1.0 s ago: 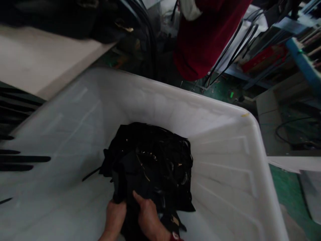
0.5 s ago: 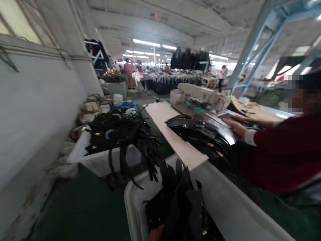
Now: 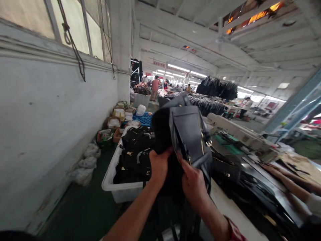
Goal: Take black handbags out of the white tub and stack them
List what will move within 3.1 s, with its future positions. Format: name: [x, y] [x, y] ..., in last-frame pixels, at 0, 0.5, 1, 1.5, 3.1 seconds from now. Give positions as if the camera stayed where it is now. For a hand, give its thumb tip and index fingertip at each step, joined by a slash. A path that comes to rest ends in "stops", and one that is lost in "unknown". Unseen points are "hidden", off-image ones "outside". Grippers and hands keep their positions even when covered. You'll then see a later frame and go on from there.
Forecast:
first bunch of black handbags: [183, 144] [147, 156] [147, 156] [147, 156] hidden
right hand: [185, 178]/[176, 156] [149, 176]/[148, 173] outside outside outside

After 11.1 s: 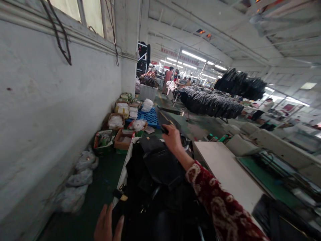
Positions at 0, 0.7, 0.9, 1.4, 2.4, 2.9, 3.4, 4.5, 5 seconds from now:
second bunch of black handbags: [160, 187] [163, 213] [163, 213] [163, 213] [163, 213] [163, 213] [163, 213] hidden hidden
left hand: [120, 210]/[113, 195] [149, 166]/[146, 159] [146, 165]/[144, 158] [156, 186]/[151, 175] [152, 240]/[148, 224] outside unknown
right hand: [165, 135]/[162, 127] [170, 166]/[172, 157] [167, 166]/[169, 157] [186, 188]/[185, 177] outside/[198, 236] unknown

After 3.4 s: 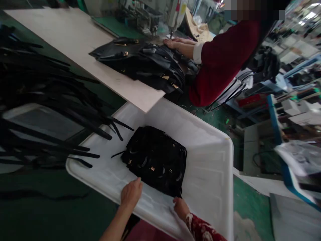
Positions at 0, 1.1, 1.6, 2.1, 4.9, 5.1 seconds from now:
third bunch of black handbags: [155, 161] [156, 163] [145, 170] [152, 171] [133, 170] [143, 176]
left hand: [139, 184]/[139, 182] [149, 168]/[146, 170] unknown
right hand: [178, 208]/[171, 203] [145, 184]/[143, 183] [165, 164]/[164, 160] unknown

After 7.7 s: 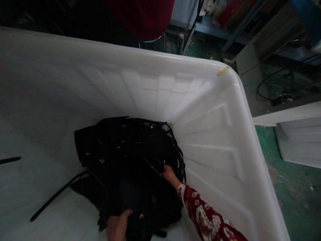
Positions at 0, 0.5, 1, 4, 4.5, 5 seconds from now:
third bunch of black handbags: [133, 191] [135, 185] [138, 184] hidden outside outside
right hand: [162, 175]/[159, 171] [169, 149]/[169, 146] [164, 158]/[163, 156] unknown

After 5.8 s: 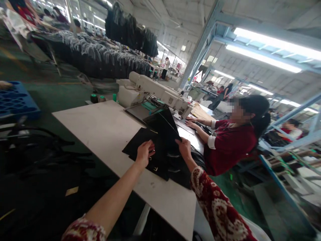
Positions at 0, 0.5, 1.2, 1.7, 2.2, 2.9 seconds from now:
stack of flat black handbags: [165, 137] [161, 141] [42, 122] hidden hidden outside
left hand: [154, 143]/[153, 144] [165, 150]/[165, 151] [85, 154]/[90, 132] unknown
right hand: [177, 140]/[176, 143] [177, 143]/[176, 146] [99, 145]/[100, 140] unknown

